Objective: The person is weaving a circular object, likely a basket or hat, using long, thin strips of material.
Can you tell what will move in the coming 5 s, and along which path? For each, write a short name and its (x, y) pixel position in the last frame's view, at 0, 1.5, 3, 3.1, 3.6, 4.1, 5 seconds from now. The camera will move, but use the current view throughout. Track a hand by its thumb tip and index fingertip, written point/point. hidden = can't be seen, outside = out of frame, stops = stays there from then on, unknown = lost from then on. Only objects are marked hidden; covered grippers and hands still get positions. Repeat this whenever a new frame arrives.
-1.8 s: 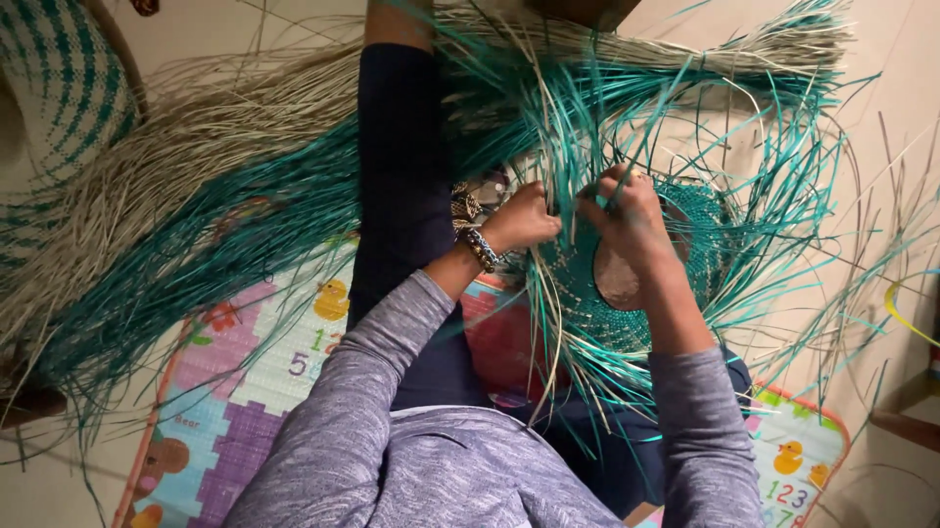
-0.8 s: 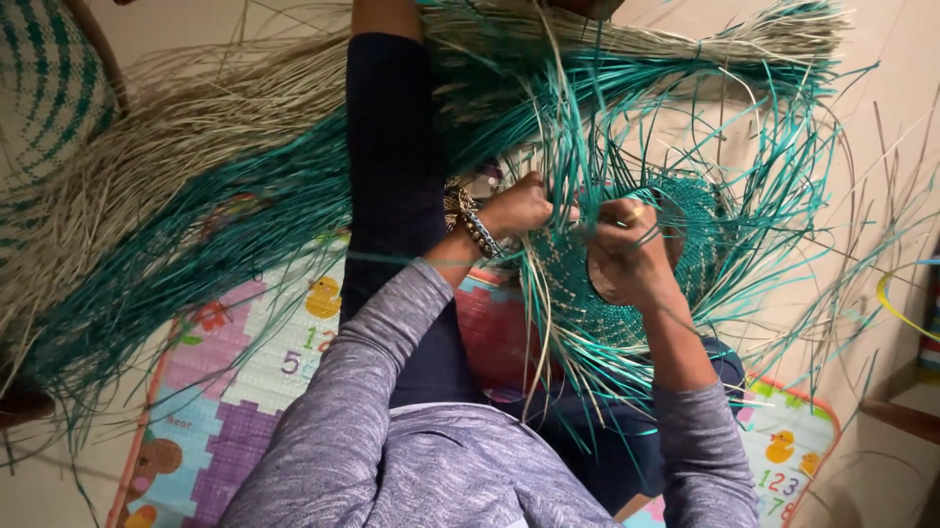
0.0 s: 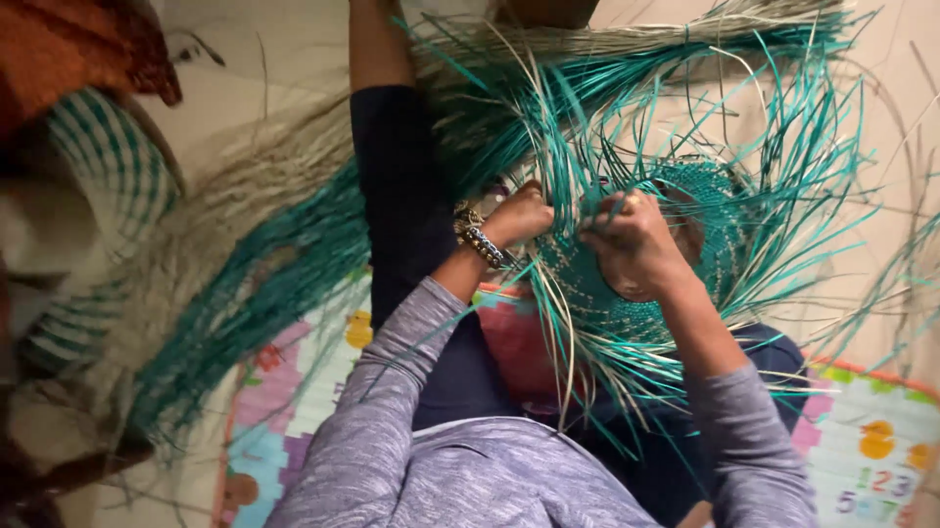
left hand: (552, 214)/(547, 221) (555, 214)/(550, 202) (559, 209)/(555, 197) (560, 208)/(555, 197) (564, 205)/(561, 194) stops
right hand: (581, 231)/(597, 240) (580, 199)/(591, 196) (579, 189)/(591, 189) (581, 193)/(593, 194) (585, 187)/(594, 181) (633, 139)/(645, 144) (611, 213)/(617, 214)

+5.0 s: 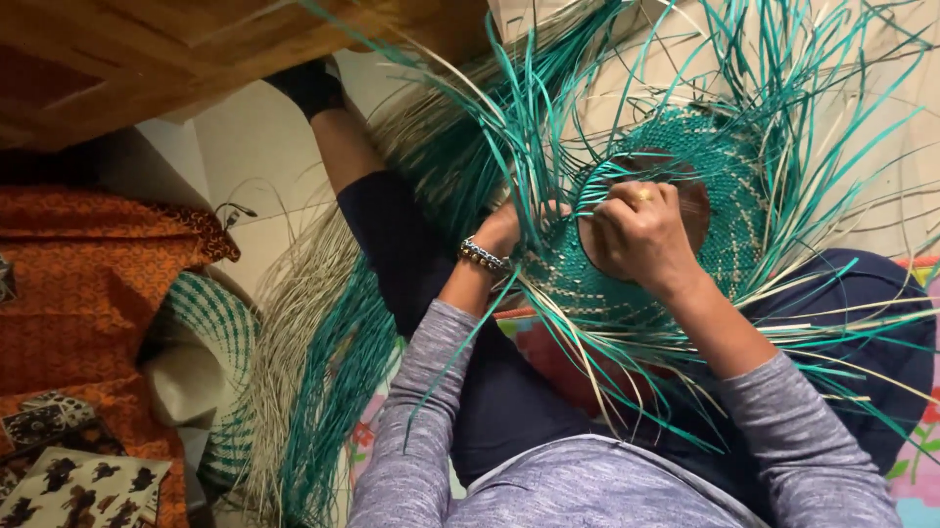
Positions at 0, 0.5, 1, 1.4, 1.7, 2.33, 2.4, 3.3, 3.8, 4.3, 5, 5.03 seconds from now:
left hand: (563, 212)/(562, 198) (565, 220)/(563, 209) (569, 220)/(570, 212) (574, 219)/(576, 213) (574, 219)/(576, 214) (581, 221)/(585, 210) (581, 223)/(585, 210) (571, 219)/(574, 216) (583, 230)/(571, 213) (563, 218)/(556, 198) (580, 216)/(562, 198) (581, 215)/(561, 199)
right hand: (593, 212)/(598, 211) (590, 232)/(589, 223) (584, 229)/(577, 225) (586, 237)/(577, 231) (585, 236)/(579, 230) (603, 224)/(595, 217) (596, 225)/(590, 216) (631, 220)/(609, 214) (577, 184)/(582, 194) (545, 50)/(539, 35) (569, 216)/(573, 217) (557, 217)/(568, 222)

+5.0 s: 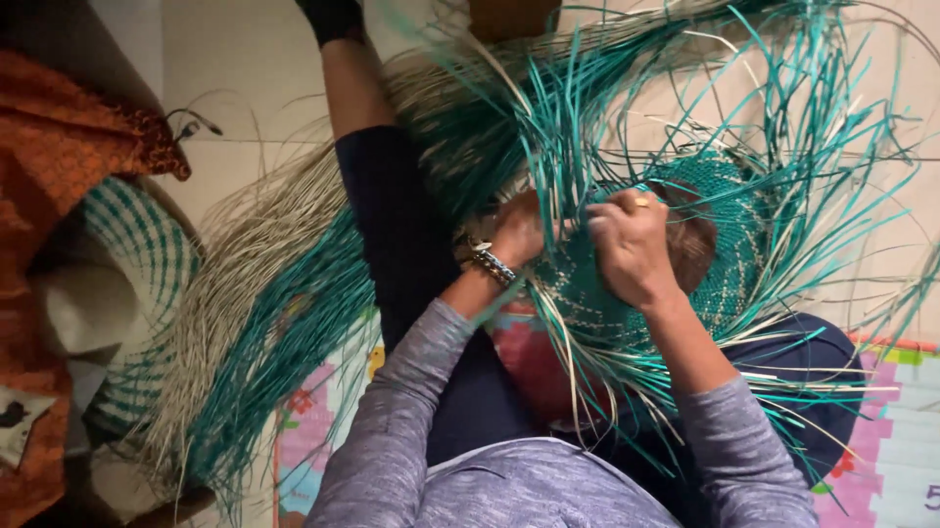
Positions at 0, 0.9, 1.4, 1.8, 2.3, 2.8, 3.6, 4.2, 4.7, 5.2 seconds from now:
partly woven teal and cream straw hat: (649, 252) (637, 247) (632, 241) (643, 246) (649, 227) (637, 239) (650, 236) (648, 241) (642, 231) (649, 241)
left hand: (574, 220)/(558, 199) (531, 136)/(508, 124) (497, 215)/(475, 187) (528, 235)/(533, 211) (546, 206)/(544, 221) (528, 237)/(522, 265) (529, 237)/(513, 250) (529, 276)/(530, 290) (523, 270)/(525, 272) (548, 265)/(577, 239)
right hand: (588, 218)/(592, 226) (551, 413)/(543, 362) (619, 357)/(578, 329) (520, 415)/(504, 359) (584, 424)/(605, 421) (631, 292)/(633, 308) (613, 236)/(619, 232) (487, 363)/(471, 348) (609, 234)/(617, 225) (581, 230)/(579, 223)

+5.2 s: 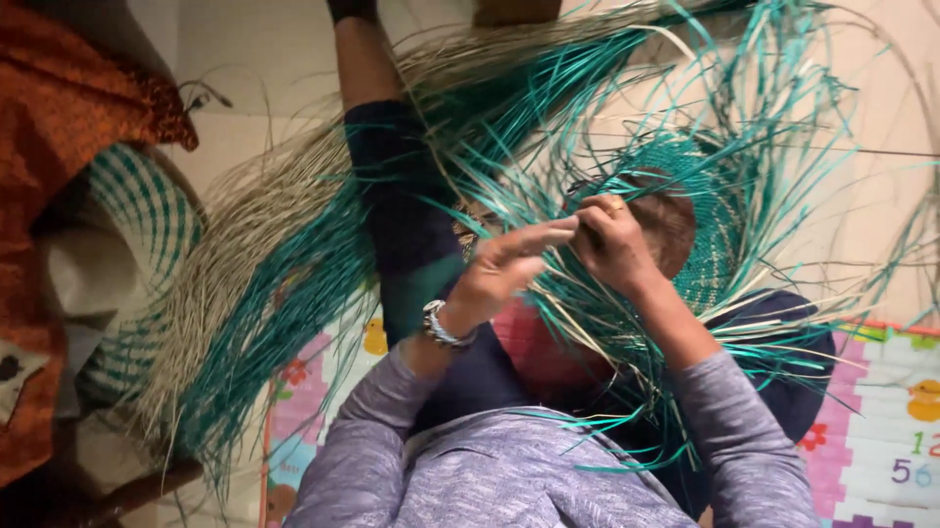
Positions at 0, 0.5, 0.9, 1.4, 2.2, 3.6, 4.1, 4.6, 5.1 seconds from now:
partly woven teal and cream straw hat: (637, 238) (648, 239) (649, 237) (650, 235) (635, 240) (627, 217) (627, 226) (618, 224) (636, 232)
left hand: (542, 256)/(569, 232) (560, 223)/(559, 217) (528, 188)/(526, 186) (416, 96)/(410, 92) (220, 99)/(222, 94) (525, 246)/(520, 260) (539, 247)/(539, 248) (542, 246)/(548, 241) (548, 243)/(551, 251)
right hand: (573, 228)/(571, 220) (565, 221)/(568, 217) (566, 216)/(570, 218) (567, 216)/(570, 218) (561, 210)/(568, 205) (603, 234)/(622, 253) (580, 264)/(600, 276) (556, 260)/(568, 256) (767, 137)/(792, 137)

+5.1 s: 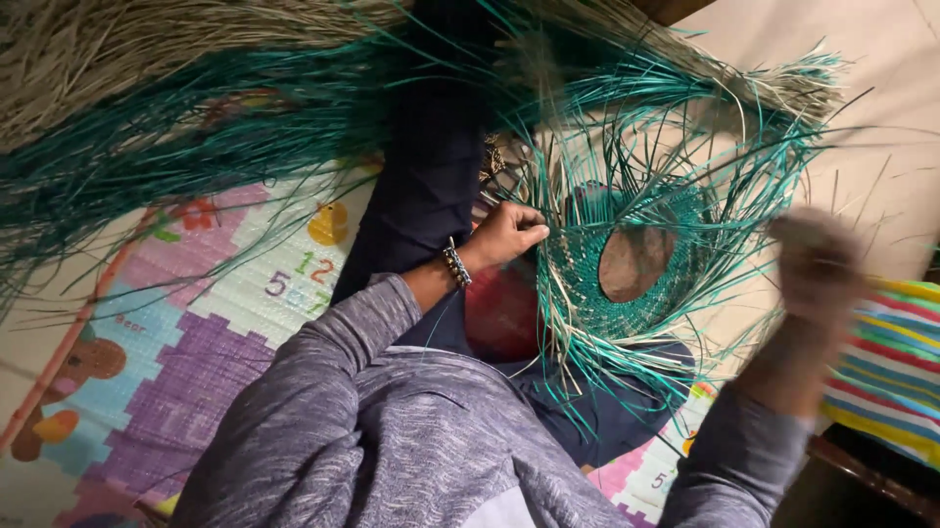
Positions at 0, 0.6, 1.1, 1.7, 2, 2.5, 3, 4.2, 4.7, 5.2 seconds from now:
right hand: (791, 249)/(808, 260) (567, 242)/(584, 232) (552, 226)/(586, 227) (552, 238)/(571, 238) (562, 236)/(571, 239) (556, 238)/(574, 233) (564, 227)/(567, 218) (559, 251)/(567, 245) (560, 223)/(571, 218) (569, 230)/(577, 227)

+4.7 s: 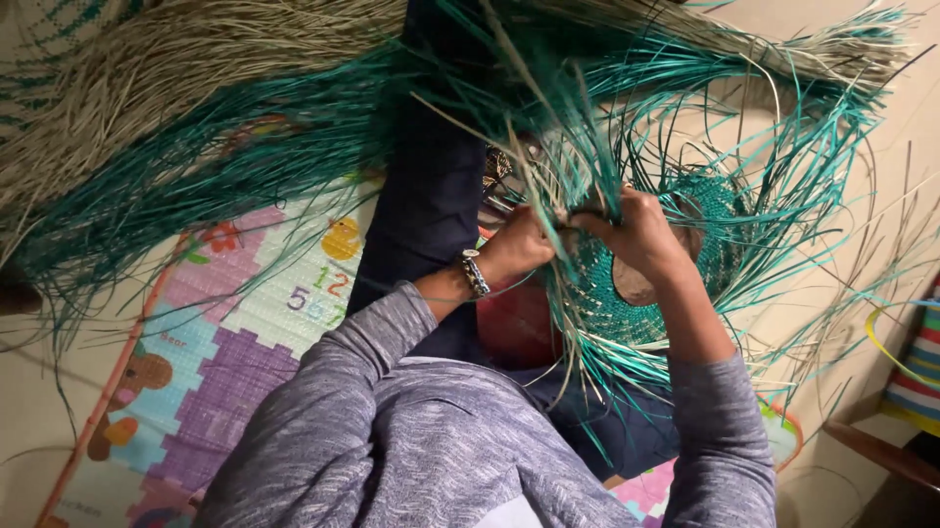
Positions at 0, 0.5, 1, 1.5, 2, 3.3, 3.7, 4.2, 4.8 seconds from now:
partly woven teal and cream straw hat: (649, 261) (644, 259) (636, 261) (641, 252) (648, 277) (650, 281) (657, 284) (649, 283) (642, 281)
left hand: (563, 239)/(559, 246) (548, 230)/(548, 233) (553, 233)/(551, 234) (538, 233)/(539, 220) (534, 247)/(524, 239) (556, 249)/(552, 236) (570, 255)/(560, 237) (558, 248)/(552, 232) (557, 248)/(555, 232)
right hand: (577, 227)/(588, 221) (587, 233)/(595, 231) (581, 235)/(592, 243) (574, 257)/(600, 254) (576, 242)/(601, 239) (577, 281)/(594, 278) (574, 242)/(596, 244) (569, 238)/(593, 239) (575, 255)/(600, 259)

